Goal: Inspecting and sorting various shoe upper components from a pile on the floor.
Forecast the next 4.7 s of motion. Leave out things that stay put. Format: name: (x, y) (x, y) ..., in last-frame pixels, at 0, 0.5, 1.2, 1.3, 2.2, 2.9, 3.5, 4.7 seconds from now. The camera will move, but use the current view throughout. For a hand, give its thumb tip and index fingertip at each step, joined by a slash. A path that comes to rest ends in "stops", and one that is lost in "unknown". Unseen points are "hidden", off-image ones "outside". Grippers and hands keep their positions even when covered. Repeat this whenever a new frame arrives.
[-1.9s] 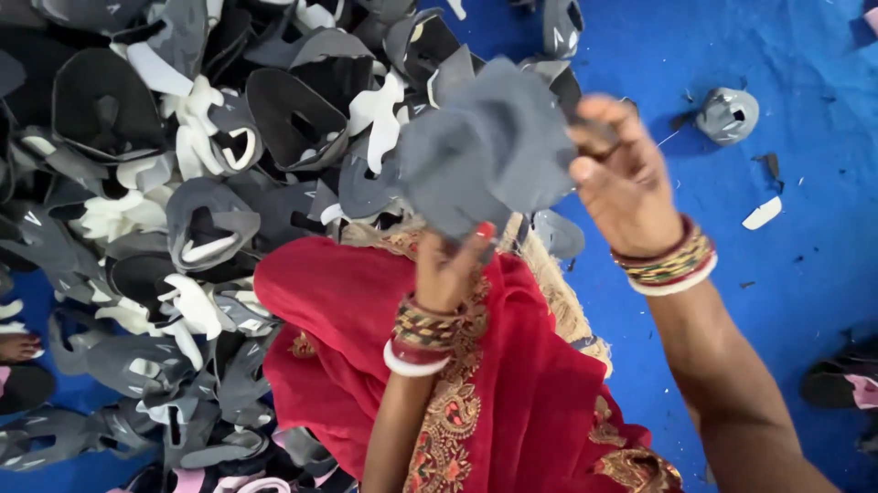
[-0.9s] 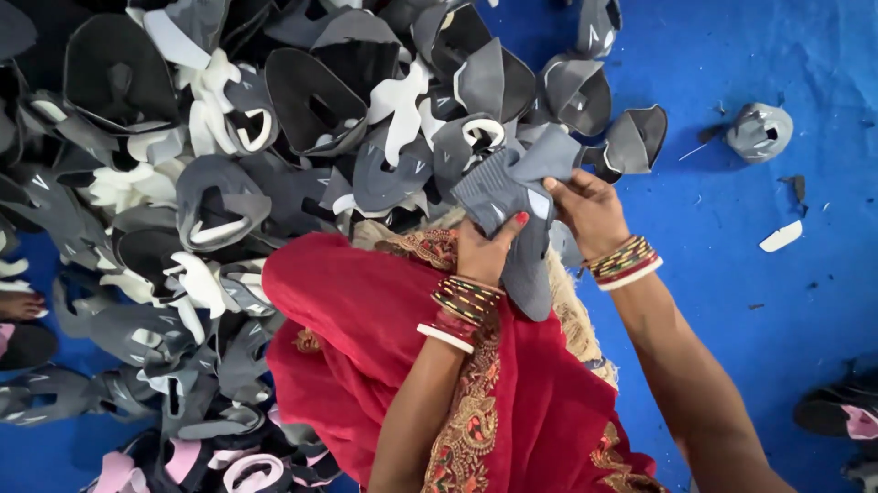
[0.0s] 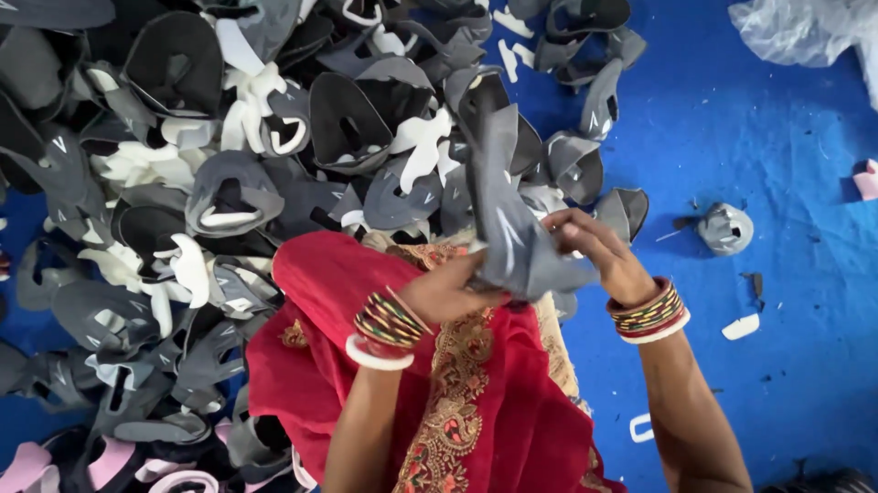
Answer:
grey shoe upper: (516, 226) (502, 226) (508, 210) (515, 208) hidden hidden hidden hidden
grey shoe upper: (230, 196) (230, 196) (230, 196) (230, 196) (230, 196) (233, 158) (282, 144) (403, 308)
left hand: (506, 300)/(515, 258) (526, 254)/(523, 250) (526, 230)/(525, 223) (522, 229)/(522, 220) (349, 255)/(368, 233) (327, 234)/(350, 225) (322, 233)/(312, 215) (407, 287)/(414, 247)
right hand: (570, 235)/(546, 228) (549, 238)/(545, 229) (558, 213)/(556, 209) (567, 212)/(566, 196) unknown

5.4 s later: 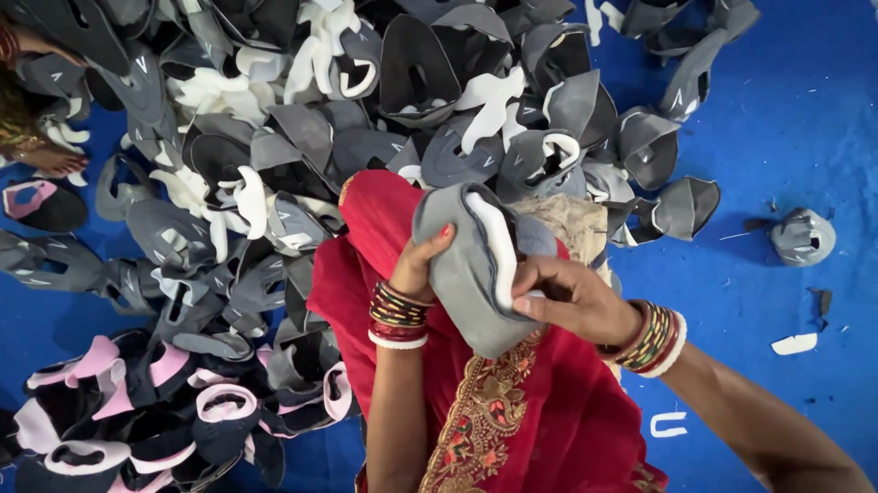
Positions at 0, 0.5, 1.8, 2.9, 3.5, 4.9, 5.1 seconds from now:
grey shoe upper: (477, 267) (507, 213) (583, 173) (610, 200) (601, 208) (655, 220) (643, 215)
left hand: (448, 232)/(465, 218) (426, 197)/(483, 172) (522, 225)/(517, 201) (576, 214)/(579, 211) (595, 260)/(595, 238) (582, 237)/(565, 210) (582, 233)/(568, 208)
right hand: (525, 303)/(515, 298) (537, 262)/(534, 235) (600, 128)/(610, 129) (614, 166)/(611, 180) (620, 182)/(612, 199) (621, 218)/(617, 212) (614, 211)/(610, 212)

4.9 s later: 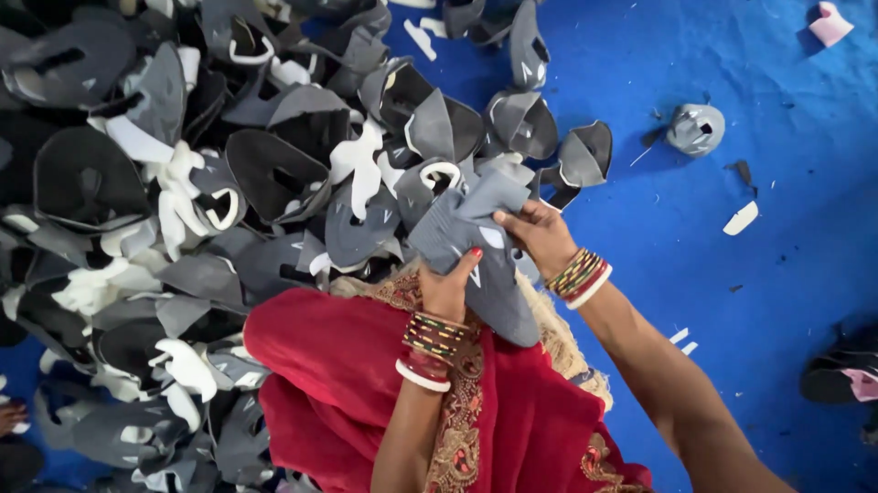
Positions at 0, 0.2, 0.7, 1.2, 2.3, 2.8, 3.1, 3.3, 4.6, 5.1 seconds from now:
grey shoe upper: (477, 253) (479, 247) (430, 312) (430, 271) (414, 264) (436, 342) hidden hidden hidden hidden
grey shoe upper with white padding: (130, 242) (130, 242) (130, 242) (130, 242) (130, 242) hidden hidden hidden (177, 268) (238, 369)
bunch of white foam pieces: (178, 199) (178, 199) (178, 199) (178, 199) (178, 199) (178, 199) (178, 199) (178, 199) (158, 231) (196, 285)
left hand: (476, 253)/(452, 232) (475, 248)/(454, 229) (369, 306)/(421, 278) (463, 295)/(459, 280) (421, 290)/(422, 275) (289, 348)/(329, 327) (277, 358)/(290, 328) (267, 355)/(279, 321) (268, 338)/(262, 307) (232, 348)/(250, 308)
right hand: (500, 219)/(495, 212) (494, 212)/(493, 212) (504, 288)/(480, 289) (481, 296)/(466, 262) (543, 183)/(569, 212) (401, 248)/(384, 250) unknown

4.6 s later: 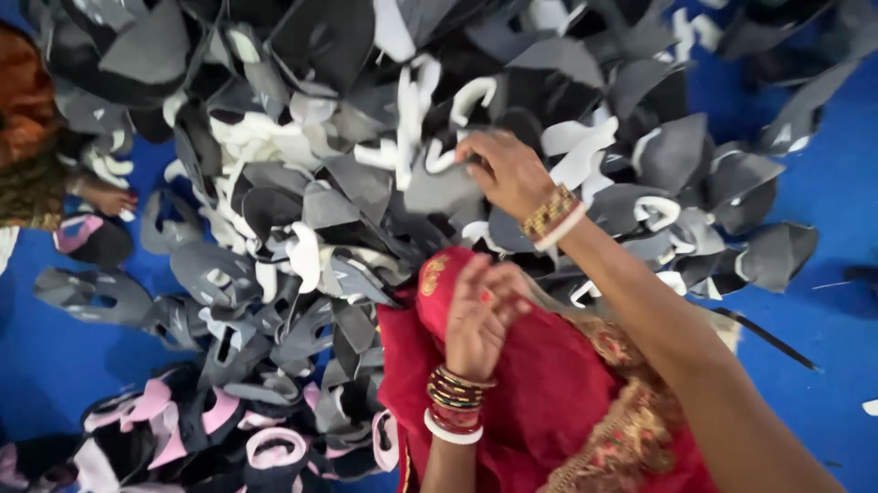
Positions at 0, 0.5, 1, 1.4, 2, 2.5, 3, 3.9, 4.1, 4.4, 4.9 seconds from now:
grey shoe upper with white padding: (446, 185) (509, 324) (522, 352) (506, 361) (490, 315) (529, 343) (563, 279) (675, 266) (674, 260) (667, 259) (725, 326)
bunch of white foam pieces: (409, 123) (531, 270) (588, 320) (547, 304) (570, 191) (439, 99) stops
left hand: (484, 297)/(483, 260) (478, 302)/(490, 263) (501, 344)/(512, 287) (468, 371)/(504, 325) (452, 331)/(483, 298) (453, 414)/(545, 319) (559, 332)/(557, 297) (697, 255)/(699, 252) (703, 275)/(698, 263) (704, 298)/(698, 268) (696, 377)/(708, 349)
right hand: (471, 171)/(464, 156) (573, 420)/(581, 328) (567, 450)/(553, 322) (576, 345)/(544, 305) (598, 237)/(591, 209) (579, 413)/(587, 405) (675, 229)/(665, 223) (742, 215)/(730, 224) (752, 209)/(740, 221) (724, 218)/(712, 227) (775, 341)/(785, 339)

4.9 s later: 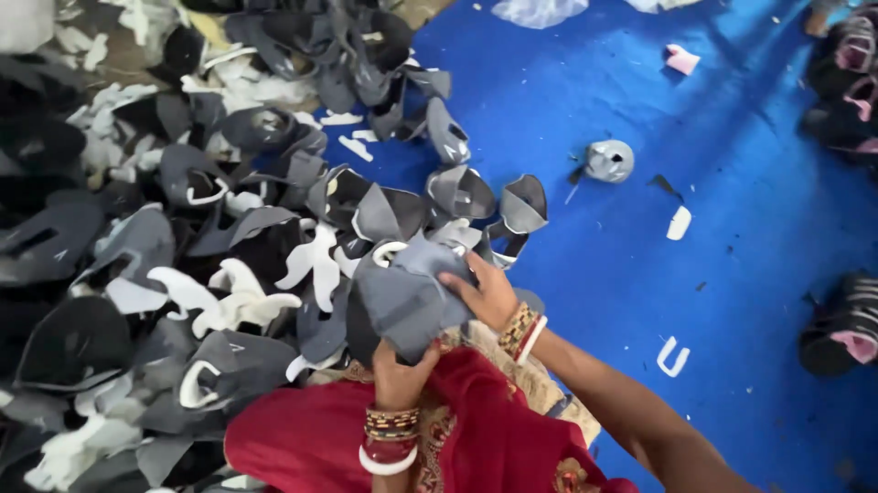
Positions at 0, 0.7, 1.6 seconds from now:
grey shoe upper with white padding: (409, 299) (421, 365) (408, 326)
left hand: (433, 339)/(421, 318) (430, 380)/(410, 345) (404, 358)/(389, 325)
right hand: (443, 280)/(459, 272) (420, 378)/(419, 353) (437, 315)/(432, 304)

